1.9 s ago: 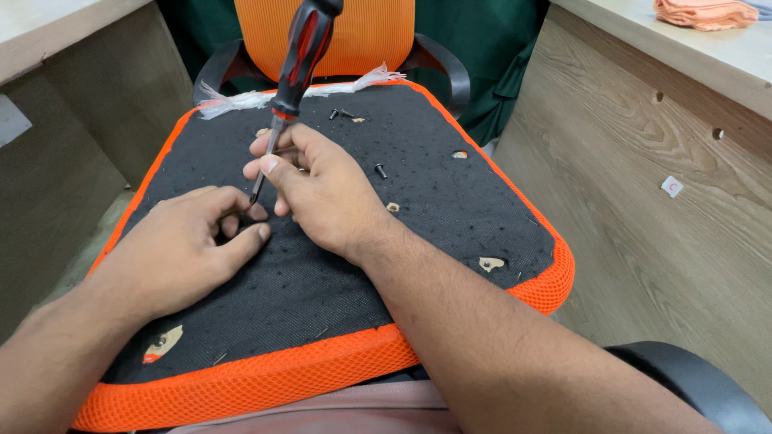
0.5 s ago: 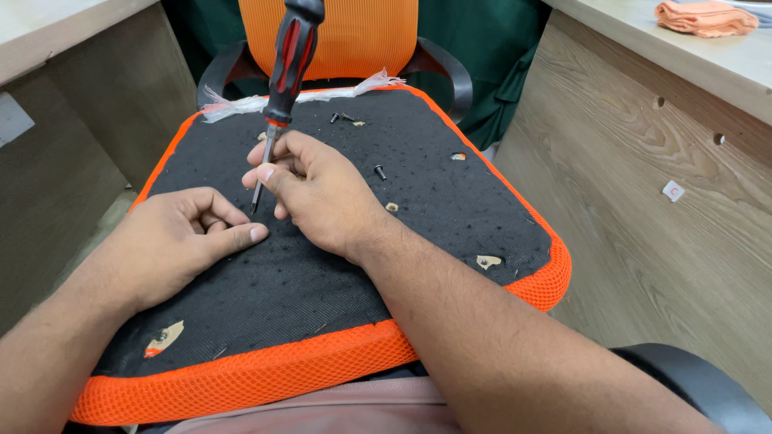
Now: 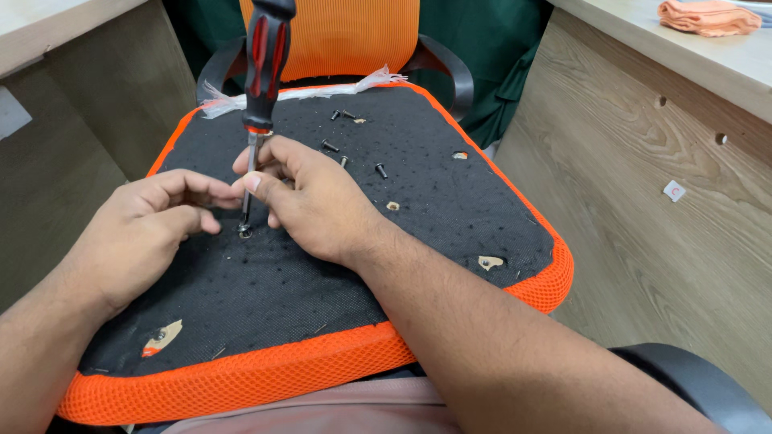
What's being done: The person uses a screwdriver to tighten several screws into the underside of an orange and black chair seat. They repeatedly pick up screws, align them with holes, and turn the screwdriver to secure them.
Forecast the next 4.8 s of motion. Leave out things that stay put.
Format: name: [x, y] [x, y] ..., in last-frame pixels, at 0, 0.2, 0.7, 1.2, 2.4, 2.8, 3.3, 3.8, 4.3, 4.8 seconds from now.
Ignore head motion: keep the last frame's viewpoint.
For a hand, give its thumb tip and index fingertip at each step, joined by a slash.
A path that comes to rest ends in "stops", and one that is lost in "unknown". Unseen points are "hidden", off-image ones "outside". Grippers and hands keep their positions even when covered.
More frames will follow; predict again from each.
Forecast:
black and red screwdriver: [259, 113] [258, 116] [259, 115] [259, 113] [249, 107] [246, 114] [199, 117] [235, 116] [276, 108] [285, 98]
left hand: [194, 214]/[230, 197] [188, 223]/[229, 201] [211, 208]/[232, 203] [221, 214]/[237, 198] [249, 232]/[233, 229] [246, 229]/[229, 231] [236, 216]/[238, 219] [239, 219]/[237, 218] [249, 224]/[244, 220] [252, 230]/[256, 217]
right hand: [251, 176]/[242, 167] [251, 178]/[242, 171] [248, 179]/[241, 173] [246, 183]/[241, 177] [247, 173]/[239, 164] [242, 181]/[233, 171] [230, 186]/[213, 168] [235, 184]/[228, 170] [249, 168]/[251, 172] [266, 148]/[267, 153]

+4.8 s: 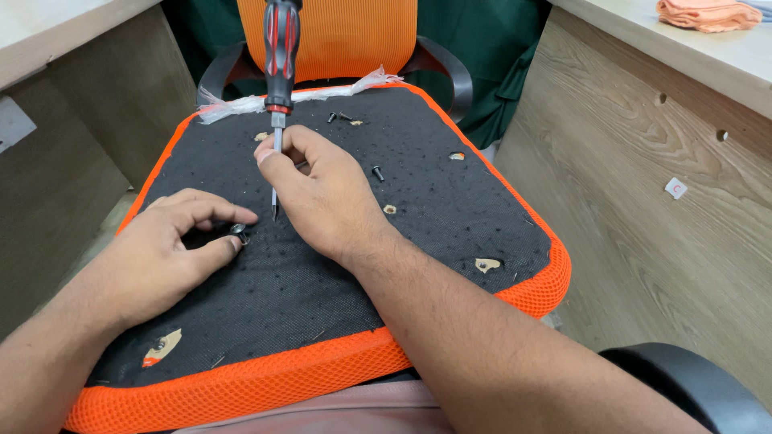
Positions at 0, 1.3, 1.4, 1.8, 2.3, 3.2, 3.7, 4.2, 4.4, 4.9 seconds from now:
black and red screwdriver: [280, 101] [227, 175] [227, 175] [228, 174] [220, 211] [189, 213] [228, 208] stops
left hand: [249, 234]/[253, 220] [243, 245]/[228, 246] [255, 243]/[241, 235] [253, 241]/[242, 235] [203, 194]/[176, 181] [217, 208]/[206, 210] stops
right hand: [261, 152]/[262, 156] [264, 194]/[270, 205] [263, 193]/[269, 205] [261, 192]/[267, 205] [260, 218]/[259, 217] [234, 231]/[229, 219] [237, 237]/[250, 215] [238, 240]/[236, 216] stops

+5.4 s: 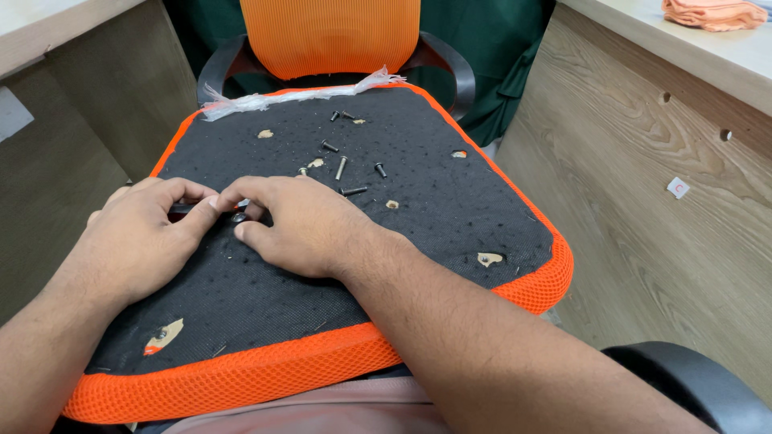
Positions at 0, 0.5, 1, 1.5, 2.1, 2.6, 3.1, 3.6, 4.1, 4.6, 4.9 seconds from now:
right hand: [243, 233]/[228, 212] [247, 228]/[227, 212] [241, 229]/[242, 212] [234, 221]/[223, 217] [243, 230]/[240, 217] [246, 228]/[227, 216] [235, 250]/[250, 217] [247, 239]/[265, 231] [239, 240]/[257, 229] [245, 248]/[272, 238] [243, 241]/[270, 233]

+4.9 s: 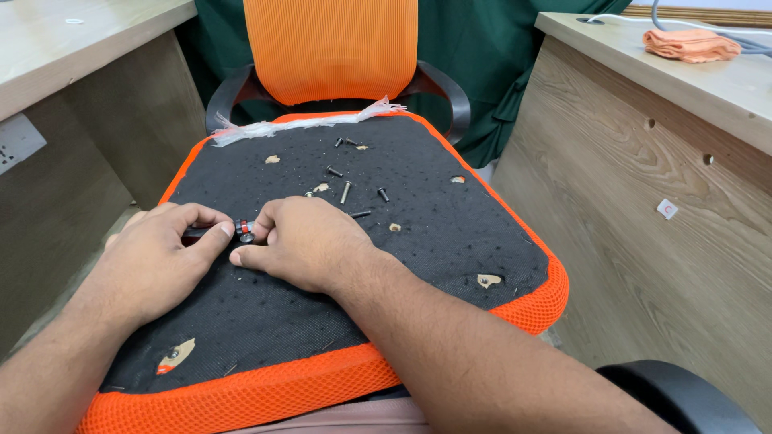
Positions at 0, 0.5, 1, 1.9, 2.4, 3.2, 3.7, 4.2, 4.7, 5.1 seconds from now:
black and red screwdriver: [240, 228] [239, 228] [239, 229] [227, 232] [235, 231] [220, 200] [246, 228] [227, 237] [216, 243] [259, 217]
black round-head screw: [247, 239] [248, 238] [247, 239] [245, 243] [244, 225] [374, 195] [411, 209] [391, 224] [394, 221] [400, 218]
left hand: [225, 230]/[219, 228] [225, 232]/[220, 229] [225, 231]/[220, 230] [226, 231]/[219, 231] [228, 232]/[219, 231] [236, 213]/[194, 214] [256, 246]/[236, 230] [351, 239]/[343, 201] [329, 236]/[321, 218] [296, 214]/[296, 209]
right hand: [244, 260]/[270, 252] [240, 259]/[265, 254] [245, 261]/[267, 252] [244, 248]/[241, 235] [242, 230]/[241, 220] [367, 204]/[373, 195] [410, 222]/[409, 208] [390, 238]/[387, 221] [391, 234]/[383, 218] [397, 225]/[390, 205]

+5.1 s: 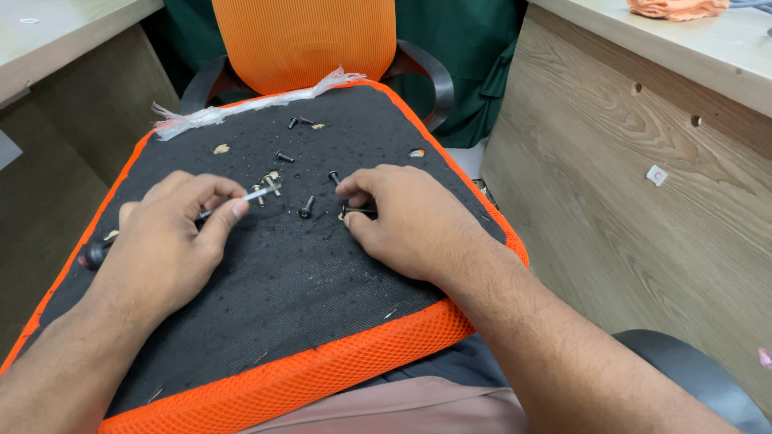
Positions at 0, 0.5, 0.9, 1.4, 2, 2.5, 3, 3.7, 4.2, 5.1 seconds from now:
black and red screwdriver: [199, 217] [208, 190] [306, 160] [456, 72] [448, 81] [442, 89] [441, 81] [420, 94] [390, 103] [359, 113]
black round-head screw: [356, 210] [356, 212] [357, 213] [349, 215] [359, 215] [367, 215] [348, 215] [351, 227] [359, 221] [351, 212]
left hand: [242, 211]/[244, 205] [338, 200]/[332, 188] [318, 194]/[305, 147] [374, 221]/[372, 187] [367, 208]/[364, 210] [360, 223]/[370, 212] [333, 226]/[358, 205] [349, 223]/[334, 229] [354, 230]/[357, 219] [350, 216]/[340, 213]
right hand: [353, 218]/[347, 196] [333, 196]/[327, 184] [366, 152]/[348, 168] [443, 106]/[418, 111] [431, 113]/[410, 121] [425, 120]/[404, 128] [413, 120]/[401, 126] [391, 141]/[383, 144] [377, 155]/[368, 154] [344, 172]/[344, 172]

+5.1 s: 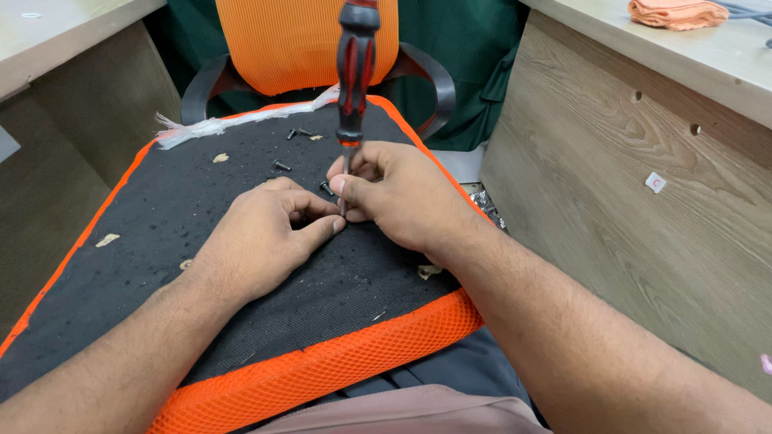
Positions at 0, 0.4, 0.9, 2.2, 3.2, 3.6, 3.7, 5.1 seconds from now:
black and red screwdriver: [350, 124] [327, 125] [332, 124] [324, 123] [324, 128] [348, 125] [342, 123] [329, 120]
left hand: [342, 224]/[333, 220] [337, 228]/[331, 226] [336, 226]/[328, 227] [333, 227]/[327, 230] [329, 237]/[324, 235] [331, 233]/[328, 227] [331, 230]/[326, 226] [325, 231]/[325, 224]

